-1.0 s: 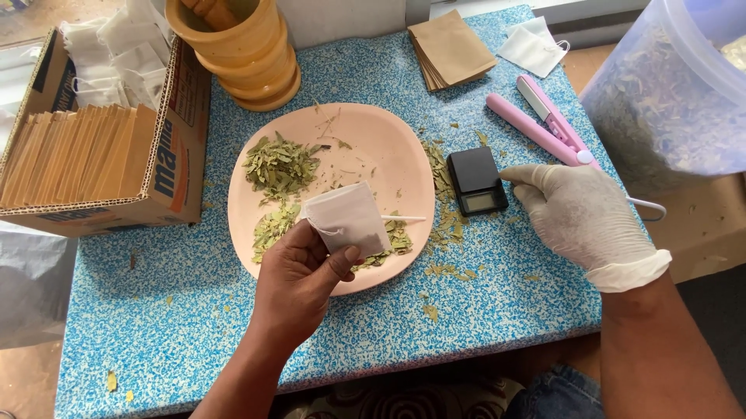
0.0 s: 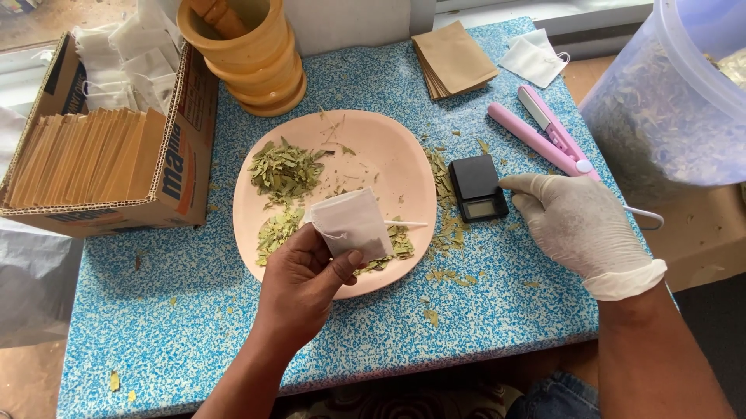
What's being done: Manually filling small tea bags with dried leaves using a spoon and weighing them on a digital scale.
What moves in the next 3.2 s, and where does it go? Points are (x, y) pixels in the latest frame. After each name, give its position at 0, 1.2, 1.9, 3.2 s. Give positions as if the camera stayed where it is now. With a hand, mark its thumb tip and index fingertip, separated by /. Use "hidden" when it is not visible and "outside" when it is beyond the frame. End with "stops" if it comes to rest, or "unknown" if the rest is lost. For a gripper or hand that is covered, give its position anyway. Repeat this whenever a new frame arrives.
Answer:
small white filled tea bag: (352, 227) (350, 221) (371, 226) (486, 157)
left hand: (362, 257)/(356, 233) (357, 252)/(352, 223) (379, 255)/(376, 237) (359, 249)/(357, 227)
right hand: (515, 196)/(502, 185) (516, 207)/(501, 197) (399, 245)/(396, 209) (505, 164)/(506, 153)

